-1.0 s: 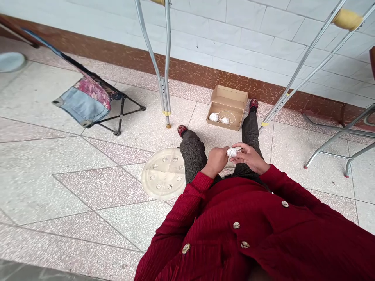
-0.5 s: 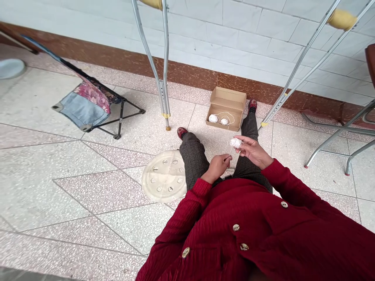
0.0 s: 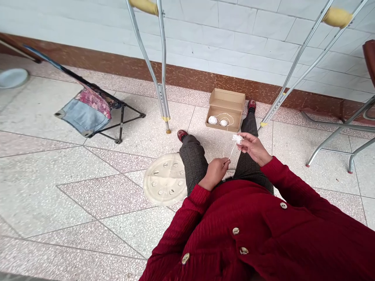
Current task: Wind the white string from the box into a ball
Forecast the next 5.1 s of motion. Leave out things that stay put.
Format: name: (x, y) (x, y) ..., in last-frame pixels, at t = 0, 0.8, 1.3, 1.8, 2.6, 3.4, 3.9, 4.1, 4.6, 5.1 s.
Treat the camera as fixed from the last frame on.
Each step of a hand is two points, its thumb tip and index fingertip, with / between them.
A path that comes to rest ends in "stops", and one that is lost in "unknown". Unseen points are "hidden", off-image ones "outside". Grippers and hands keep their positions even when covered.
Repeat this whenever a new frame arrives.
white string ball: (237, 139) (238, 147) (231, 155) (238, 135) (240, 134) (244, 129) (231, 160) (237, 140) (231, 154) (233, 147)
left hand: (229, 162)/(229, 169) (232, 145)/(232, 153) (227, 149)/(226, 154) (238, 156)/(236, 164) (238, 160)/(236, 169) (237, 161)/(234, 171) (227, 150)/(225, 158) (235, 155)/(233, 165) (227, 148)/(227, 152) (230, 149)/(230, 158)
right hand: (239, 142)/(237, 136) (239, 152)/(242, 147) (233, 157)/(232, 153) (237, 139)/(243, 134) (239, 140)/(245, 134) (242, 133)/(248, 128) (233, 168)/(234, 160) (238, 144)/(240, 140) (234, 158)/(234, 152) (235, 152)/(233, 144)

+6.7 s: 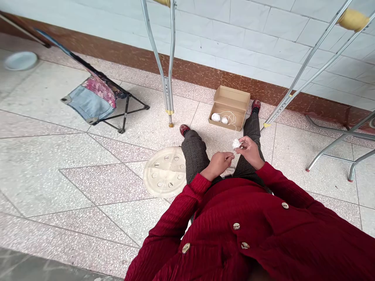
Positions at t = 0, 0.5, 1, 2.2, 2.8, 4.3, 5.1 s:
white string ball: (237, 144) (232, 150) (234, 150) (237, 152) (233, 153) (245, 134) (241, 135)
left hand: (234, 157)/(230, 166) (231, 145)/(229, 150) (230, 143)/(230, 150) (234, 147)/(234, 155) (231, 148)/(229, 156) (239, 159)/(236, 169) (239, 159)/(235, 168)
right hand: (235, 149)/(240, 143) (231, 155)/(235, 148) (235, 156)/(232, 143) (238, 156)/(239, 149) (235, 157)/(233, 149) (245, 138)/(249, 133) (242, 140)/(245, 134)

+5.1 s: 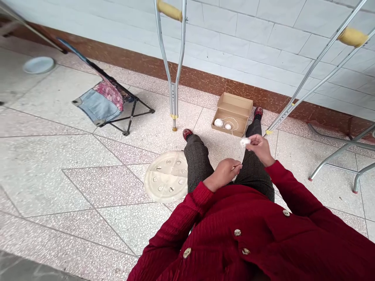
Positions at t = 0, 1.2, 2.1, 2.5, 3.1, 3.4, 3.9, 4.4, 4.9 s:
white string ball: (245, 142) (244, 163) (251, 163) (260, 149) (244, 144) (253, 139) (253, 137) (254, 135) (241, 158)
left hand: (242, 166)/(238, 175) (237, 158)/(233, 167) (240, 164)/(239, 167) (228, 153)/(228, 157) (237, 145)/(243, 135) (236, 152)/(234, 161) (234, 137)/(235, 125) (242, 159)/(240, 168) (233, 151)/(231, 159)
right hand: (245, 147)/(249, 141) (246, 168)/(242, 158) (253, 166)/(244, 154) (261, 154)/(254, 142) (246, 146)/(245, 140) (254, 141)/(253, 136) (254, 140)/(251, 132) (254, 137)/(257, 131) (242, 163)/(240, 156)

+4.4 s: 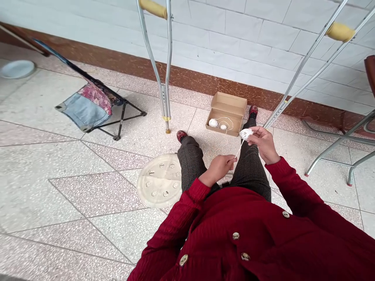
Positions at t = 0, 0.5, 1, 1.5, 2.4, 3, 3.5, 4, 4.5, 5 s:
white string ball: (246, 134) (234, 158) (231, 150) (234, 138) (248, 131) (243, 141) (231, 166) (232, 149) (233, 158) (235, 155)
left hand: (235, 160)/(233, 168) (225, 151)/(224, 160) (228, 157)/(226, 164) (232, 155)/(231, 164) (236, 166)/(233, 175) (231, 156)/(230, 165) (227, 154)/(227, 161) (230, 156)/(229, 166) (230, 162)/(229, 166) (230, 158)/(230, 165)
right hand: (246, 136)/(249, 130) (234, 163)/(233, 157) (232, 155)/(230, 148) (235, 141)/(233, 132) (247, 135)/(250, 130) (244, 144)/(243, 136) (233, 169)/(230, 161) (232, 154)/(233, 144) (234, 161)/(231, 155) (236, 158)/(236, 154)

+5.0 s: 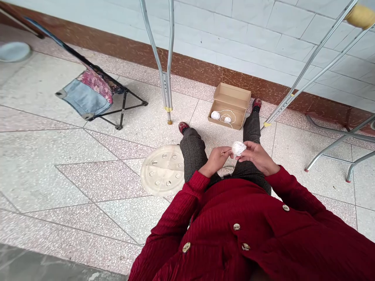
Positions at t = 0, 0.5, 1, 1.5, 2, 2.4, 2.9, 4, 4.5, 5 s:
white string ball: (238, 148) (234, 159) (235, 156) (245, 134) (234, 159) (246, 138) (246, 141) (269, 128) (233, 161) (240, 126)
left hand: (232, 151)/(233, 159) (231, 154)/(231, 158) (231, 147)/(232, 154) (238, 161)/(234, 172) (230, 148)/(227, 157) (240, 149)/(237, 158) (246, 149)/(243, 156) (245, 153)/(241, 161) (227, 148)/(225, 155) (233, 148)/(230, 158)
right hand: (240, 152)/(240, 147) (236, 163)/(234, 157) (238, 162)/(236, 153) (244, 139)/(246, 132) (236, 164)/(233, 155) (247, 141)/(245, 138) (247, 145)/(248, 140) (269, 130)/(268, 123) (235, 164)/(231, 156) (238, 127)/(242, 124)

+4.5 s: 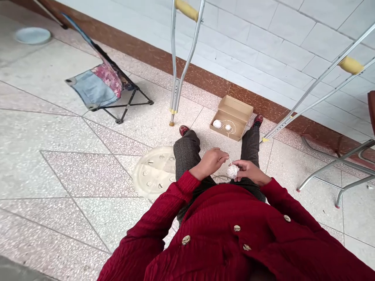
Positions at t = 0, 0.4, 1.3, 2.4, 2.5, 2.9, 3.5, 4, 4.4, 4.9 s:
white string ball: (233, 171) (244, 139) (250, 141) (260, 145) (261, 143) (269, 137) (283, 144) (251, 139) (273, 134) (350, 142)
left hand: (229, 158)/(225, 165) (235, 158)/(231, 168) (238, 164)/(234, 172) (230, 146)/(229, 152) (230, 148)/(227, 156) (223, 147)/(219, 153) (202, 120)/(207, 119) (247, 147)/(249, 150) (225, 154)/(223, 162) (215, 134)/(218, 136)
right hand: (235, 174)/(231, 166) (242, 140)/(245, 137) (248, 144)/(251, 139) (261, 143)/(257, 139) (263, 142)/(260, 137) (271, 136)/(269, 130) (282, 142)/(278, 134) (253, 138)/(251, 134) (274, 135)/(273, 132) (369, 137)/(342, 119)

